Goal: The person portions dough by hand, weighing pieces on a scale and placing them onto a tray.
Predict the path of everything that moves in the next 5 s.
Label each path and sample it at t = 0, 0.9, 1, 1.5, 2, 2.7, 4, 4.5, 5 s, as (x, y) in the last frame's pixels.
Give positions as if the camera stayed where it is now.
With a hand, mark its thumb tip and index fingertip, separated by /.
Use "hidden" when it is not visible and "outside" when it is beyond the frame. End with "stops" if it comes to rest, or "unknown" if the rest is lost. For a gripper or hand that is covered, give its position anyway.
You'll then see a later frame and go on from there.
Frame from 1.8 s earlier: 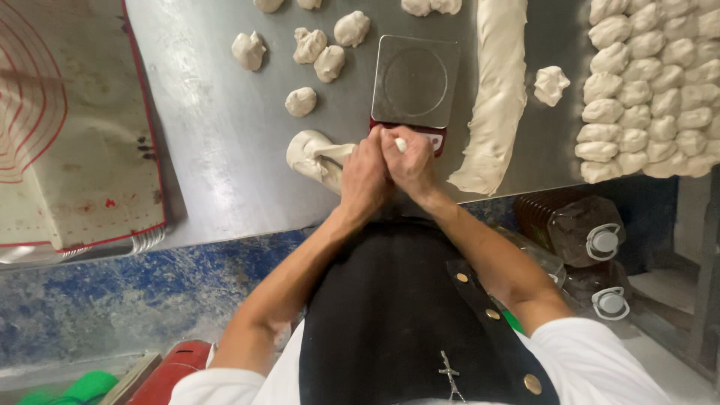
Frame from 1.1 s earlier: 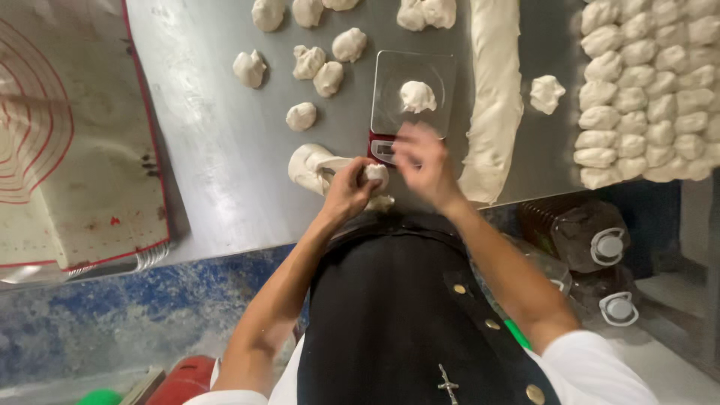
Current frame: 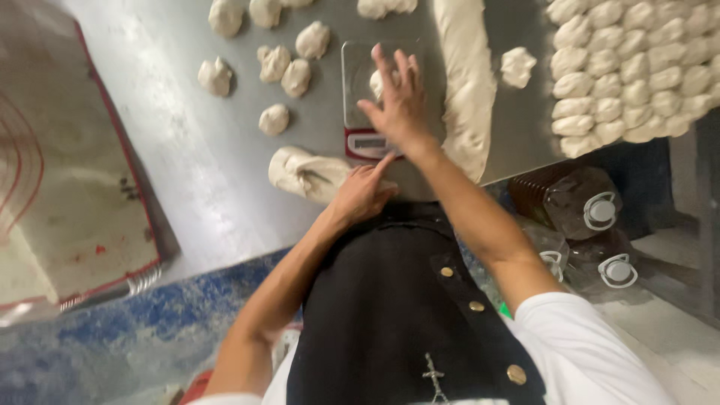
dough piece: (381, 83) (489, 16) (504, 6) stops
dough piece: hidden hidden hidden hidden (372, 160) (377, 84) (377, 84) (377, 84) (383, 82)
left hand: (394, 192)/(392, 154) (352, 188)/(348, 166) (351, 191)/(352, 163) (344, 174)/(347, 169) (357, 167)/(352, 155) (358, 180)/(356, 163) (357, 166)/(361, 167) (381, 189)/(373, 180) (401, 191)/(397, 144)

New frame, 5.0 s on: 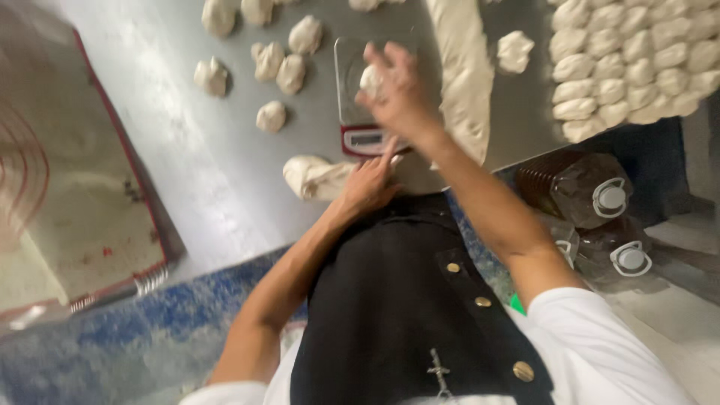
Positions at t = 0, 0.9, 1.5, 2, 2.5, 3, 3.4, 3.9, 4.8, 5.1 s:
short dough rope: (322, 177) (346, 171) (317, 181) (321, 177) (321, 180) (323, 178) (324, 180) (348, 184) (316, 179) (319, 174)
dough piece: (376, 80) (513, 101) stops
dough piece: hidden hidden (385, 159) (379, 68) (376, 73) (376, 73) (370, 70) hidden hidden hidden
dough piece: hidden hidden hidden hidden hidden hidden hidden hidden (368, 141) (368, 290)
left hand: (400, 189)/(394, 142) (374, 147)/(377, 149) (379, 168)/(368, 149) (365, 168)/(359, 150) (377, 185)/(374, 171) (372, 181)/(370, 149) (385, 196)/(381, 166) (353, 198)/(343, 174) (360, 180)/(341, 145) (356, 165)/(354, 169)
right hand: (366, 94)/(371, 53) (396, 158)/(396, 135) (370, 149)/(369, 153) (376, 113)/(379, 80) (379, 173)/(380, 170) (397, 95)/(400, 64) (357, 81)/(373, 25) outside (345, 137)/(349, 139) (373, 278)/(369, 281)

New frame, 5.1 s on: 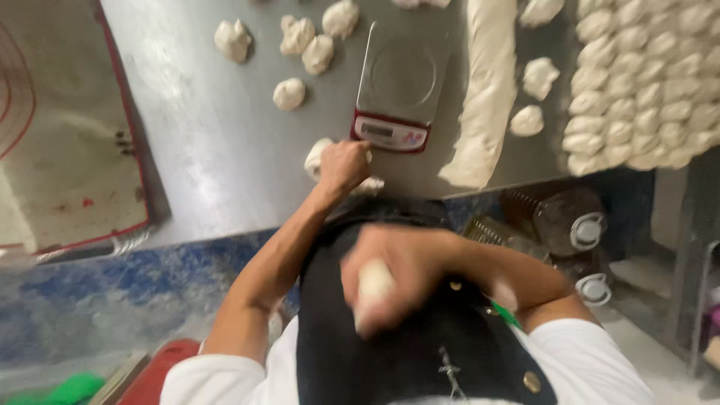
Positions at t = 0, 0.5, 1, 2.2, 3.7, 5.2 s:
short dough rope: (326, 162) (357, 163) (340, 168) (368, 172) (323, 177) (323, 168)
dough piece: (374, 287) (410, 76) (410, 76) (410, 76) hidden hidden
left hand: (365, 160)/(363, 162) (364, 163)/(361, 151) (380, 184)/(378, 173) (346, 152)/(349, 142) (337, 207)/(350, 173) (365, 181)/(364, 161)
right hand: (382, 276)/(377, 278) (371, 172)/(367, 150) (392, 171)/(391, 175) (447, 102)/(445, 98) (466, 92)/(497, 71) (403, 122)/(404, 112)

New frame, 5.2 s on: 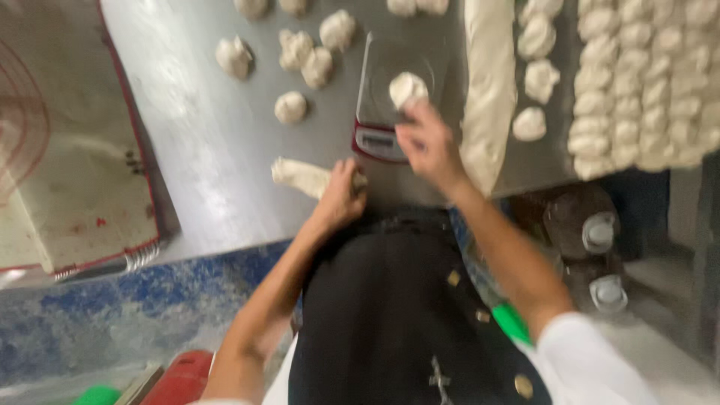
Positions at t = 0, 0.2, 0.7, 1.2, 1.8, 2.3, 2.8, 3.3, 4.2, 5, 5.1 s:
short dough rope: (315, 179) (319, 176) (328, 173) (328, 173) (328, 173) (319, 170) (341, 175) (361, 178) (334, 172) (331, 193) (328, 195)
dough piece: (408, 91) (411, 94) (411, 94) (404, 81) (518, 121) (589, 146) (526, 144) stops
dough piece: hidden hidden hidden hidden hidden hidden hidden hidden (476, 80) (406, 83) (406, 83)
left hand: (363, 188)/(362, 168) (368, 194)/(372, 167) (335, 129)/(333, 120) (370, 146)/(370, 141) (388, 153)/(387, 159) (374, 171)/(367, 169) (362, 184)/(363, 170) (383, 190)/(387, 178) (340, 194)/(331, 169) (378, 196)/(367, 171) (378, 188)/(371, 174)
right hand: (396, 130)/(396, 120) (441, 129)/(439, 124) (439, 102)/(438, 97) (390, 85)/(400, 72) (526, 130)/(509, 101) (586, 169)/(607, 148) (380, 186)/(379, 153) (380, 171)/(379, 160) (419, 129)/(433, 93) (371, 176)/(375, 173) (372, 178)/(373, 173)

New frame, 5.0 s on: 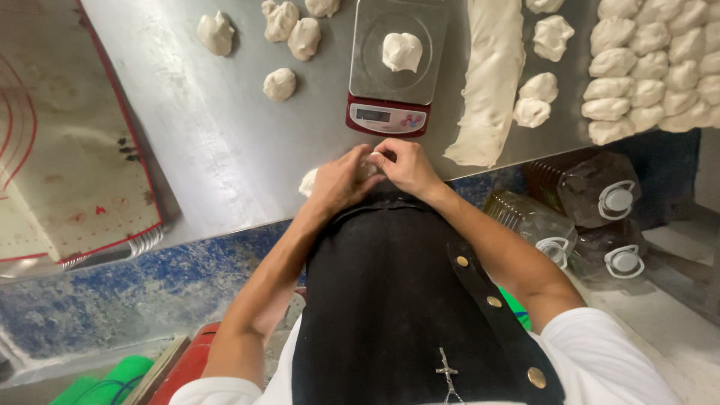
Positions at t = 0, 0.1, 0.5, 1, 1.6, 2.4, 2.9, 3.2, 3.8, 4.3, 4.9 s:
short dough rope: (326, 177) (323, 179) (357, 164) (357, 164) (357, 164) (356, 167) (344, 154) (364, 147) (358, 151) (355, 169) (367, 164)
dough piece: (402, 52) (402, 52) (402, 52) (410, 56) (403, 50) (392, 38) hidden hidden hidden hidden hidden
dough piece: hidden hidden hidden hidden hidden hidden hidden hidden (384, 147) (396, 46) (396, 46)
left hand: (378, 176)/(366, 151) (378, 168)/(370, 154) (388, 117)/(386, 84) (416, 81)/(420, 37) (407, 84)/(421, 104) (354, 174)/(347, 154) (338, 156)/(349, 147) (370, 156)/(378, 147) (369, 135)/(363, 132) (360, 153)/(359, 142) (381, 172)/(379, 166)
right hand: (371, 156)/(375, 153) (371, 158)/(373, 153) (423, 63)/(429, 43) (427, 64)/(424, 57) (409, 102)/(409, 89) (378, 29)/(390, 2) outside (373, 131)/(365, 108) (367, 131)/(370, 133) (384, 136)/(380, 113) (389, 164)/(390, 162)

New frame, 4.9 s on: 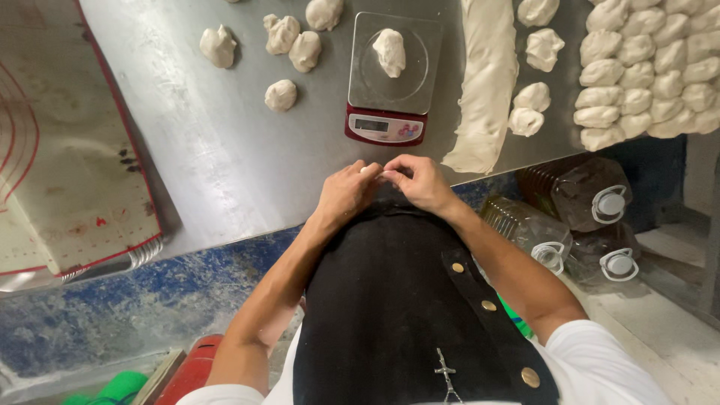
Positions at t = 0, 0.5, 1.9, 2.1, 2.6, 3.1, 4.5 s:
short dough rope: (364, 172) (351, 171) (300, 169) stops
dough piece: (389, 52) (389, 52) (351, 129) (379, 142) (384, 144) (406, 80) (401, 80)
left hand: (379, 180)/(376, 174) (367, 165)/(351, 157) (342, 145)/(339, 124) (379, 152)/(377, 136) (367, 143)/(362, 141) (369, 141)/(368, 132) (371, 165)/(370, 171)
right hand: (386, 172)/(387, 171) (414, 45)/(416, 19) (369, 126)/(364, 111) (361, 139)/(373, 120) (370, 133)/(370, 139) (395, 115)/(399, 96) (391, 113)/(400, 87)

